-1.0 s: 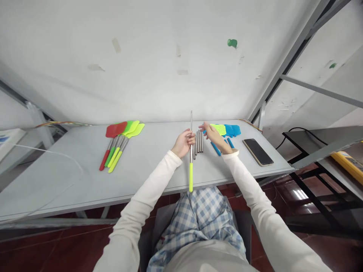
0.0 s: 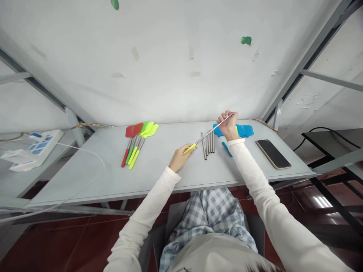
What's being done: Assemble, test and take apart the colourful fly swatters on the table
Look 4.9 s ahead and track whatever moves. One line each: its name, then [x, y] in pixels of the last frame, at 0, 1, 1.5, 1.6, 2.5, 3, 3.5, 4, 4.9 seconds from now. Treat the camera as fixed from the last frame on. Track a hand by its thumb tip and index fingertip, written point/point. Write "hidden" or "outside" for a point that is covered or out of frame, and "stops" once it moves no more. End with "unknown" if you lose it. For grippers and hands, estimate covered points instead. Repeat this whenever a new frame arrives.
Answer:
yellow swatter head: [152, 129] [152, 129] [152, 129] [152, 129] [152, 129] [152, 129] [152, 129] [152, 129] [180, 120]
yellow handle grip: [189, 149] [194, 153] [179, 149] [180, 149] [211, 141] [223, 144] [216, 145] [216, 150] [216, 150]
yellow handle grip: [134, 159] [134, 159] [134, 159] [134, 159] [134, 159] [134, 159] [134, 159] [134, 159] [179, 165]
telescopic metal rod: [214, 128] [205, 137] [201, 133] [199, 140] [204, 141] [203, 138] [201, 144] [201, 144] hidden
telescopic metal rod: [142, 143] [142, 143] [142, 143] [142, 143] [142, 143] [142, 143] [142, 143] [154, 143] [180, 143]
left hand: [196, 148]/[198, 148] [202, 147]/[196, 156] [185, 147]/[185, 145] [186, 148]/[185, 144] [207, 151]/[206, 138] [213, 151]/[216, 146] [172, 138]/[169, 132] [150, 145]/[145, 143] [182, 142]/[179, 138]
right hand: [229, 112]/[226, 116] [211, 119]/[209, 133] [197, 128]/[198, 126] [194, 135]/[195, 129] [210, 137]/[213, 138] [222, 145]/[221, 144] [217, 145]/[216, 145] [216, 146]/[214, 146] [197, 141]/[200, 137]

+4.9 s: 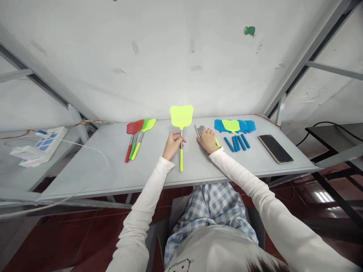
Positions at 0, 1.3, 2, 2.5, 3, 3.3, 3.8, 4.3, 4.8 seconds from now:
yellow swatter head: [181, 116] [212, 112] [218, 108] [214, 110] [226, 115] [218, 111] [252, 98] [241, 120] [243, 124]
yellow handle grip: [181, 160] [202, 165] [193, 183] [200, 191] [207, 199] [206, 191] [192, 202] [195, 191] [203, 176]
telescopic metal rod: [181, 138] [206, 139] [203, 149] [205, 154] [213, 159] [209, 155] [204, 160] [199, 149] [205, 138]
left hand: [184, 138]/[181, 134] [211, 132]/[209, 140] [218, 123]/[215, 129] [215, 124]/[213, 133] [225, 129]/[221, 139] [218, 127]/[215, 136] [219, 134]/[214, 143] [207, 122]/[205, 132] [212, 117]/[209, 119]
right hand: [198, 137]/[202, 133] [218, 113]/[219, 118] [226, 107]/[221, 115] [215, 109]/[218, 110] [225, 115]/[218, 121] [217, 113]/[217, 119] [254, 99]/[247, 106] [243, 118]/[244, 123] [214, 110]/[211, 118]

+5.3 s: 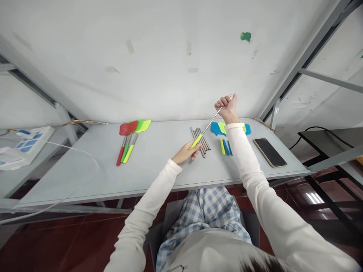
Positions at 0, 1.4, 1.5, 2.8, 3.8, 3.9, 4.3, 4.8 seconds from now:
yellow handle grip: [196, 142] [194, 152] [192, 156] [179, 141] [215, 146] [216, 145] hidden hidden
telescopic metal rod: [216, 116] [209, 131] [218, 123] [190, 141] [191, 138] stops
left hand: [202, 144]/[201, 147] [197, 151]/[188, 159] [195, 153]/[187, 160] [181, 144]/[182, 137] [192, 159]/[193, 144] [193, 157]/[195, 142] [190, 152]/[190, 140] [147, 145]/[136, 140]
right hand: [233, 89]/[228, 101] [226, 107]/[221, 119] [230, 103]/[225, 115] [187, 134]/[191, 134] [213, 137]/[213, 136] [213, 137]/[213, 136] [205, 142]/[205, 138] [199, 154]/[196, 140]

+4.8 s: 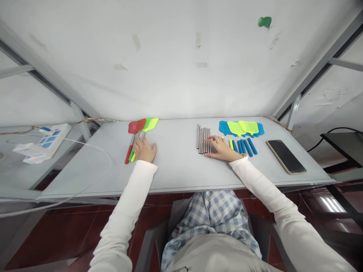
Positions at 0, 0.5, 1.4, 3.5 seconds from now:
yellow swatter head: [152, 123] [175, 127] [239, 107] hidden
yellow handle grip: [133, 157] [161, 152] [201, 203] [199, 230]
telescopic metal rod: [143, 136] [166, 141] [219, 151] [208, 170]
left hand: [154, 143]/[143, 138] [164, 148]/[166, 143] [219, 162]/[217, 171] [218, 149]/[214, 160]
right hand: [206, 155]/[204, 140] [207, 146]/[204, 143] [244, 104]/[234, 107] unknown

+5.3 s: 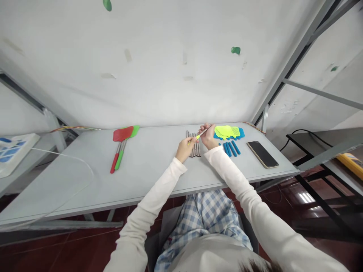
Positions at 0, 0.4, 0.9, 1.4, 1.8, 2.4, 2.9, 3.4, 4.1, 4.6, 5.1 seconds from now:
yellow handle grip: [193, 141] [192, 142] [191, 144] [198, 148] [192, 159] [188, 143] [200, 138] [216, 143] [216, 151] hidden hidden
telescopic metal rod: [204, 131] [206, 133] [205, 134] [208, 133] [226, 127] [209, 144] [210, 153] [206, 148] hidden hidden hidden
right hand: [212, 122]/[210, 127] [214, 126]/[208, 130] [215, 123]/[210, 131] [216, 122]/[213, 132] [234, 111]/[232, 122] [209, 140]/[208, 137] [202, 132]/[201, 138] [215, 134]/[215, 132] [210, 146]/[210, 141] [210, 144]/[210, 143] [209, 142]/[207, 142]

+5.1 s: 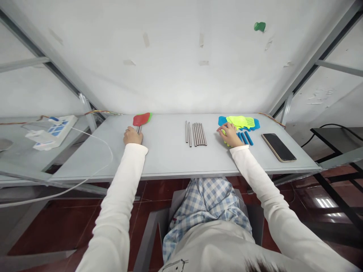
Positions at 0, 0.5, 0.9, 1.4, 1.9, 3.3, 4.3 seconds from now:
green swatter head: [149, 117] [151, 120] [216, 108] [228, 120] [219, 120] [257, 104] [228, 122]
metal rod with green grip: [143, 135] [146, 135] [188, 128] [188, 124] [187, 122] [188, 123] [193, 125]
left hand: [141, 133]/[135, 130] [152, 134]/[146, 133] [192, 127]/[192, 125] [201, 125]/[202, 123] [199, 124]/[201, 123] [203, 127]/[198, 134] [204, 91]/[204, 98]
right hand: [219, 131]/[218, 131] [218, 132]/[216, 133] [230, 111]/[213, 116] [228, 120]/[228, 120] [221, 123]/[218, 122] [262, 105]/[262, 106] [220, 120]/[219, 116]

